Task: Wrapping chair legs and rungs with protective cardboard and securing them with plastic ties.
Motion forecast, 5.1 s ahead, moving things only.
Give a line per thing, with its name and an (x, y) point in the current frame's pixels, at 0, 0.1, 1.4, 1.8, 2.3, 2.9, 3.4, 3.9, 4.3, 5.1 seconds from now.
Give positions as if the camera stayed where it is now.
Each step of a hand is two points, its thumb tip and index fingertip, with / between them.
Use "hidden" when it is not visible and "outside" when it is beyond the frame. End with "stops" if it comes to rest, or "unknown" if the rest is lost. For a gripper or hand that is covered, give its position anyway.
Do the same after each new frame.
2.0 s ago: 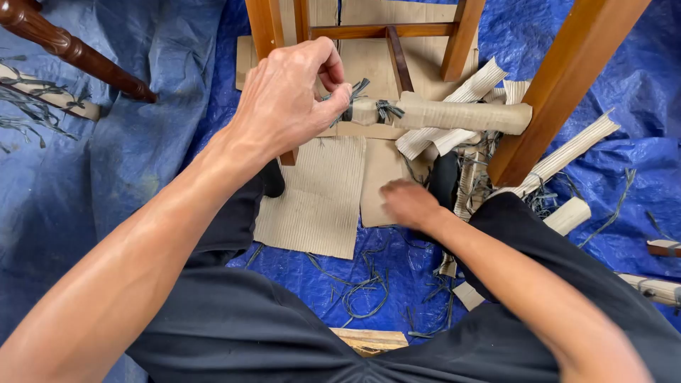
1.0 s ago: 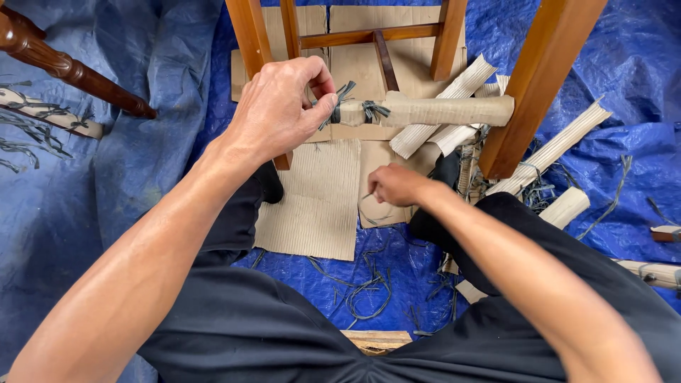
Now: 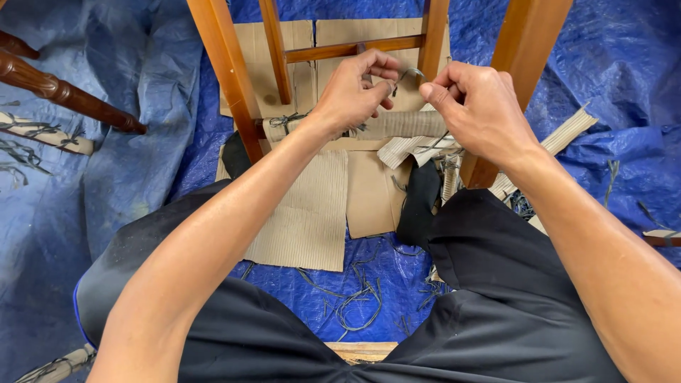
grey plastic tie strip: (415, 73) (419, 72) (390, 103) (391, 139) (388, 138) (389, 121) (383, 106) (378, 113) stops
left hand: (383, 91)/(397, 69) (385, 86)/(395, 57) (387, 137)/(394, 136) (394, 172)/(405, 176) (389, 98)/(386, 112) (395, 90)/(394, 99) (381, 108)/(384, 109) (385, 97)/(385, 102) (376, 88)/(375, 92) (386, 65)/(379, 74)
right hand: (428, 91)/(436, 105) (430, 87)/(439, 107) (400, 100)/(415, 100) (396, 130)/(406, 149) (394, 158)/(389, 172) (398, 176)/(400, 191) (402, 75)/(395, 98) (395, 62)/(388, 92) (390, 109)/(385, 111) (379, 113)/(383, 126)

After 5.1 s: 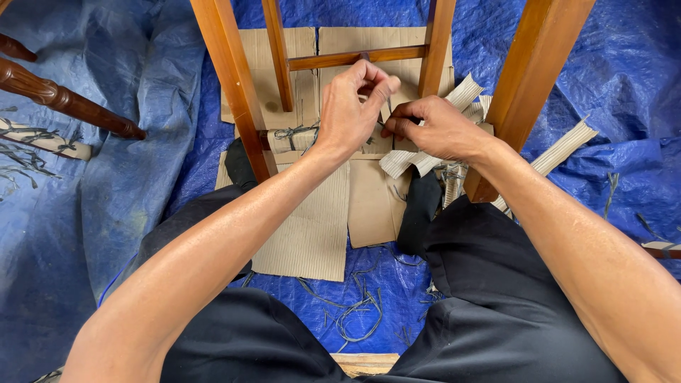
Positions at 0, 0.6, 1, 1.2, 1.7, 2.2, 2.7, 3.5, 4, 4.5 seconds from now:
grey plastic tie strip: (387, 123) (392, 128) (396, 124) (395, 122) (397, 119) (398, 128) (396, 126) (412, 120) (408, 122) (403, 124)
left hand: (398, 80)/(389, 88) (392, 138)/(391, 135) (391, 127)/(389, 125) (389, 129)/(393, 121) (384, 126)/(381, 137) (379, 159)/(369, 161) (382, 107)/(384, 118) (389, 115)/(399, 120) (397, 122)/(395, 116) (395, 121)/(393, 117)
right hand: (388, 126)/(391, 139) (401, 130)/(400, 129) (406, 121)/(407, 119) (404, 121)/(406, 116) (409, 115)/(409, 112) (416, 98)/(426, 93) (404, 139)/(405, 135) (407, 122)/(414, 121) (412, 125)/(419, 117) (412, 127)/(407, 125)

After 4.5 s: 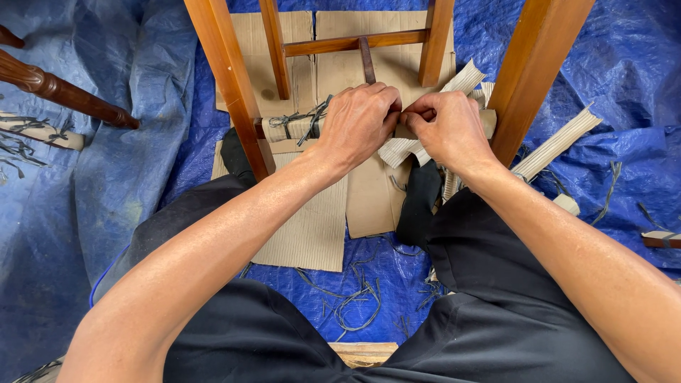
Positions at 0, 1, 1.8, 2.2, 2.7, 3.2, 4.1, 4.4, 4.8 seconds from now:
grey plastic tie strip: (397, 185) (397, 185) (397, 185) (397, 185) (398, 189) (397, 214) (449, 187) (441, 175) (427, 141)
left hand: (394, 112)/(391, 108) (387, 118)/(386, 118) (366, 103)/(368, 94) (376, 102)/(379, 79) (346, 79)/(351, 55) (370, 116)/(376, 113) (395, 122)/(395, 123) (403, 128)/(403, 134) (417, 100)/(414, 93)
right hand: (410, 119)/(406, 116) (410, 120)/(399, 117) (420, 183)/(423, 191) (414, 201)/(417, 202) (387, 209)/(391, 196) (399, 189)/(389, 174) (430, 177)/(416, 193) (452, 177)/(445, 194) (430, 137)/(418, 133)

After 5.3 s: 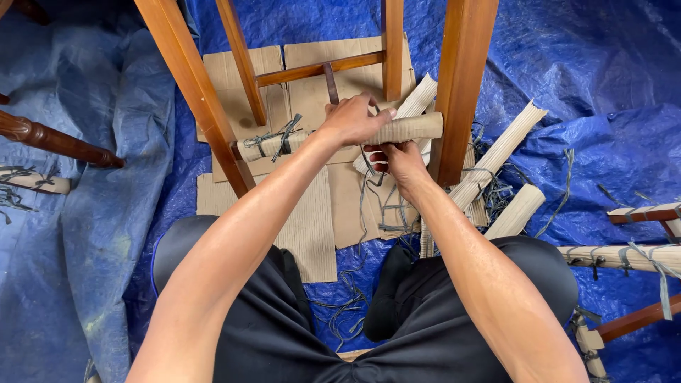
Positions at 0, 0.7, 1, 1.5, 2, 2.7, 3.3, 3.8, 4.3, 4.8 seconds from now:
grey plastic tie strip: (371, 160) (391, 119) (396, 109) (390, 132) (389, 133) (389, 132) (388, 111) (397, 113) (393, 117) (394, 118)
left hand: (388, 114)/(375, 107) (391, 117)/(389, 110) (392, 130)/(385, 132) (392, 112)/(388, 112) (391, 110)/(389, 112) (399, 111)/(396, 110) (394, 109)/(387, 110) (402, 119)/(394, 113) (379, 125)/(384, 125) (392, 106)/(380, 127)
right hand: (384, 144)/(373, 142) (403, 145)/(401, 157) (400, 79)/(388, 94) (394, 155)/(388, 176) (381, 147)/(375, 152) (406, 147)/(403, 159) (394, 130)/(394, 117) (398, 116)/(392, 117) (388, 124)/(388, 126) (393, 114)/(400, 117)

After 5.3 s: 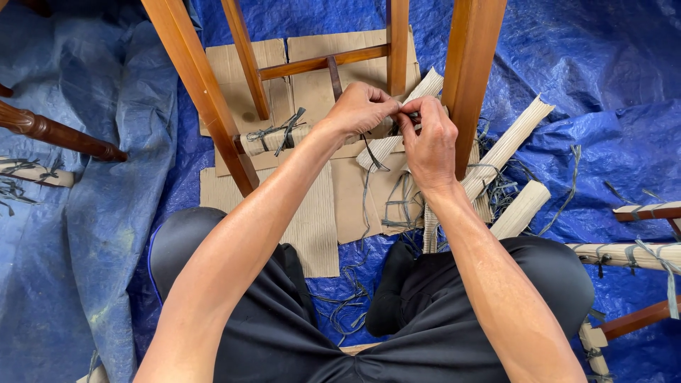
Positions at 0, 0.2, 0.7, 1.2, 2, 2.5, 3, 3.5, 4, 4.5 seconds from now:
grey plastic tie strip: (400, 111) (402, 109) (396, 110) (385, 119) (388, 120) (388, 112) (388, 114) (391, 108) (392, 111) (390, 117)
left hand: (401, 107)/(396, 114) (404, 107)/(397, 115) (395, 97)/(388, 85) (377, 103)/(376, 99) (374, 139)/(375, 138) (381, 117)/(376, 121) (384, 103)/(380, 107) (383, 99)/(383, 119) (390, 126)/(389, 105) (383, 120)/(388, 107)
right hand: (396, 110)/(406, 111) (399, 110)/(406, 112) (398, 114)/(405, 120) (407, 108)/(408, 110) (392, 107)/(398, 109) (388, 109)/(390, 115) (396, 119)/(387, 113) (398, 117)/(395, 123) (397, 119)/(396, 118) (396, 121)/(398, 109)

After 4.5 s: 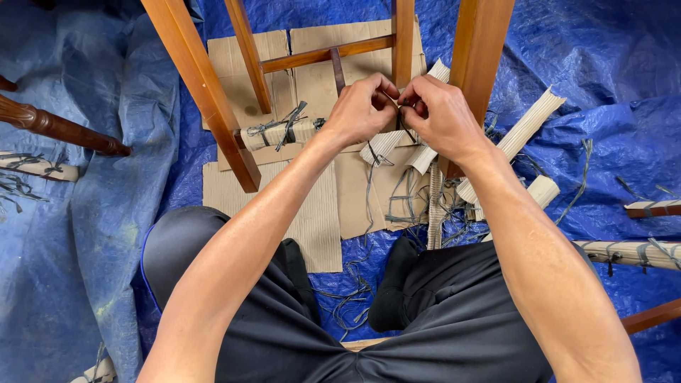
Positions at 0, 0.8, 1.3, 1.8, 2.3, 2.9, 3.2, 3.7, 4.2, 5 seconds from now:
grey plastic tie strip: (399, 109) (399, 111) (399, 117) (403, 117) (421, 133) stops
grey plastic tie strip: (368, 199) (368, 199) (368, 199) (368, 199) (368, 199) (404, 169) (425, 118) (432, 123) (452, 126) (484, 110)
left hand: (390, 112)/(395, 100) (392, 111)/(397, 107) (385, 108)/(384, 107) (381, 103)/(383, 102) (353, 96)/(361, 84) (382, 101)/(394, 90) (417, 108)/(403, 115) (422, 94)/(416, 86) (430, 102)/(427, 99) (430, 107)/(430, 104)
right hand: (403, 113)/(405, 102) (407, 113)/(406, 106) (407, 128)/(410, 123) (412, 128)/(418, 125) (370, 222)/(369, 214) (402, 163)/(404, 154) (411, 128)/(412, 126) (415, 128)/(415, 124) (425, 142)/(419, 149) (440, 78)/(441, 86)

